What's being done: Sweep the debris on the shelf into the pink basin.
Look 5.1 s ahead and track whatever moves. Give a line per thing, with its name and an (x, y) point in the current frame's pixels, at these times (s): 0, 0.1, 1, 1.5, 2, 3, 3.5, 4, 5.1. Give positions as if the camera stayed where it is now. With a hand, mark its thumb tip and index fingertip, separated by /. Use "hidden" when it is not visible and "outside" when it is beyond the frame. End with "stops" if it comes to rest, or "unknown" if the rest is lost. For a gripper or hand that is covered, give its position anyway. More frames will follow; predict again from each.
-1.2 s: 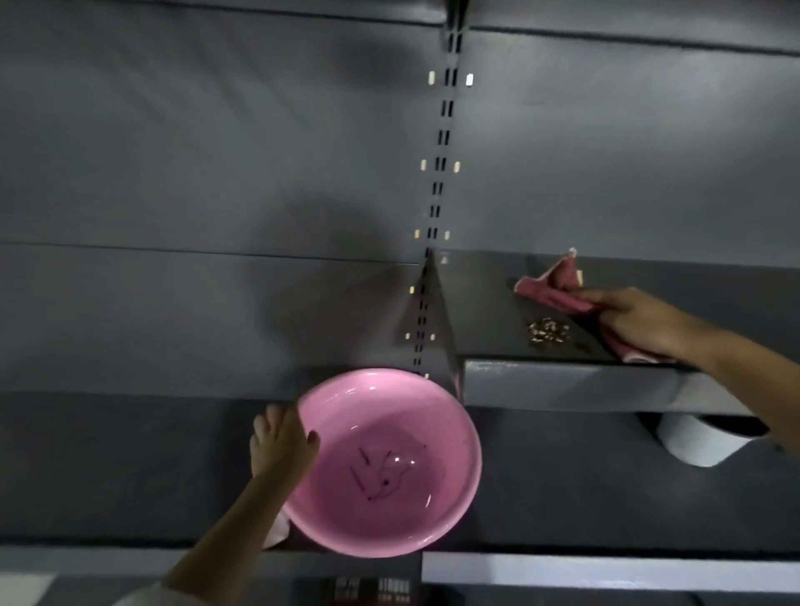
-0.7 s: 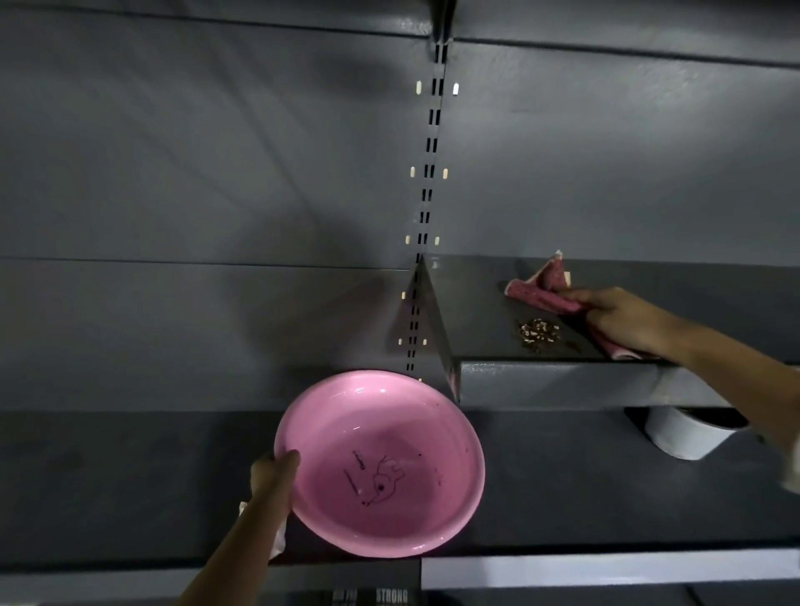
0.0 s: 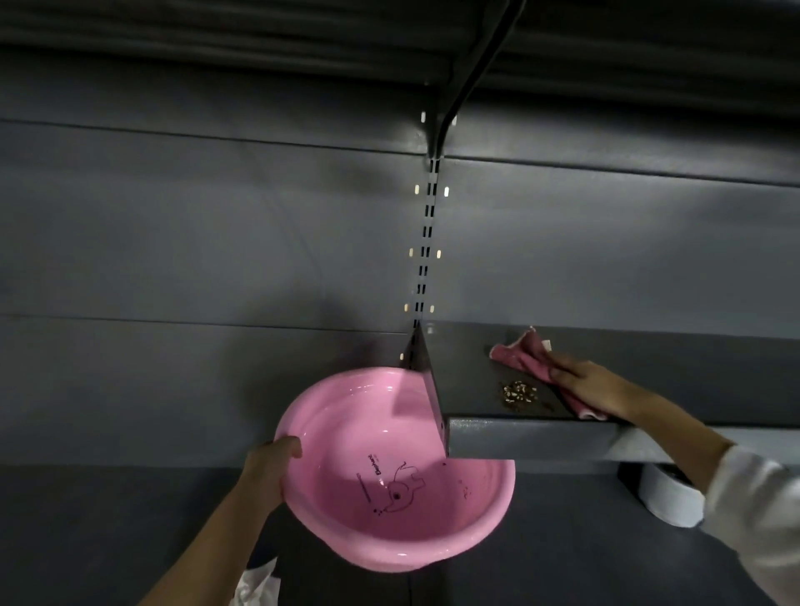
pink plastic basin: (391, 467) (390, 467) (398, 463) (398, 466) (417, 477) (422, 484) (424, 483) (422, 480) (373, 501)
dark pink cloth: (535, 364) (531, 364) (410, 413) (386, 398) (496, 379) (566, 352) (407, 407) (604, 356) (307, 417)
pile of brown debris: (519, 394) (519, 394) (433, 408) (406, 501) (428, 514) (432, 527) (435, 522) (428, 517) (384, 531)
left hand: (300, 458)/(297, 452) (297, 460)/(295, 451) (301, 438)/(305, 431) (304, 439)/(314, 433) (328, 442)/(330, 434) (335, 448)/(335, 442) (336, 447)/(332, 442) (335, 442)/(334, 436) (286, 457)/(296, 459)
right hand: (545, 371)/(537, 349) (535, 372)/(529, 349) (427, 376)/(404, 371) (399, 361)/(382, 362) (506, 375)/(498, 378) (575, 336)/(567, 344) (433, 390)/(408, 376) (598, 339)/(583, 338) (361, 412)/(318, 375)

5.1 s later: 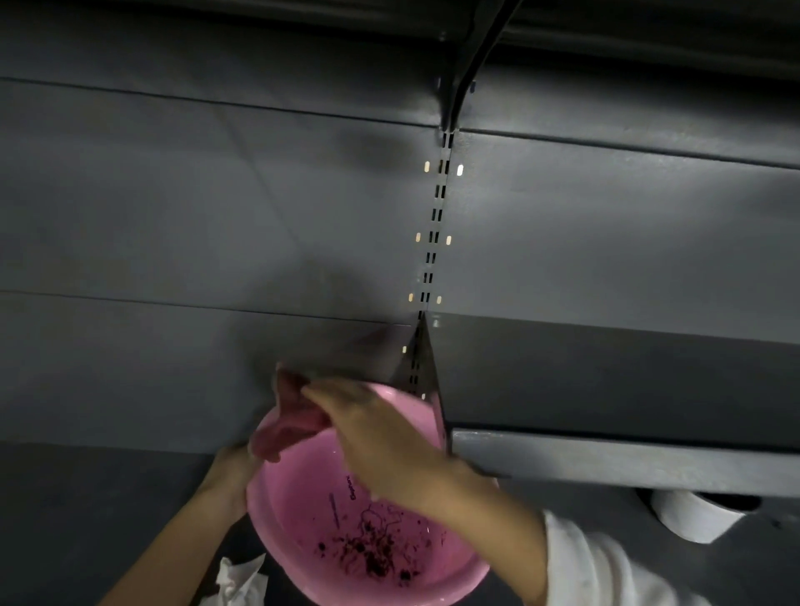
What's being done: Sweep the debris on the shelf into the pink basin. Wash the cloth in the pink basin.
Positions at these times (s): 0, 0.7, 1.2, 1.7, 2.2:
pink plastic basin: (368, 502) (340, 534) (335, 522) stops
dark pink cloth: (291, 419) (354, 509) (346, 540) (342, 527) (340, 548)
pile of brown debris: (374, 550) (330, 570) (335, 565) stops
left hand: (274, 455)/(284, 458) (243, 542)/(248, 543) (332, 543)/(344, 497) (318, 499)/(332, 472) (316, 515)/(323, 487)
right hand: (353, 416)/(306, 371) (361, 498)/(365, 476) (344, 501)/(336, 495) (369, 497)/(368, 478) (372, 536)/(370, 518)

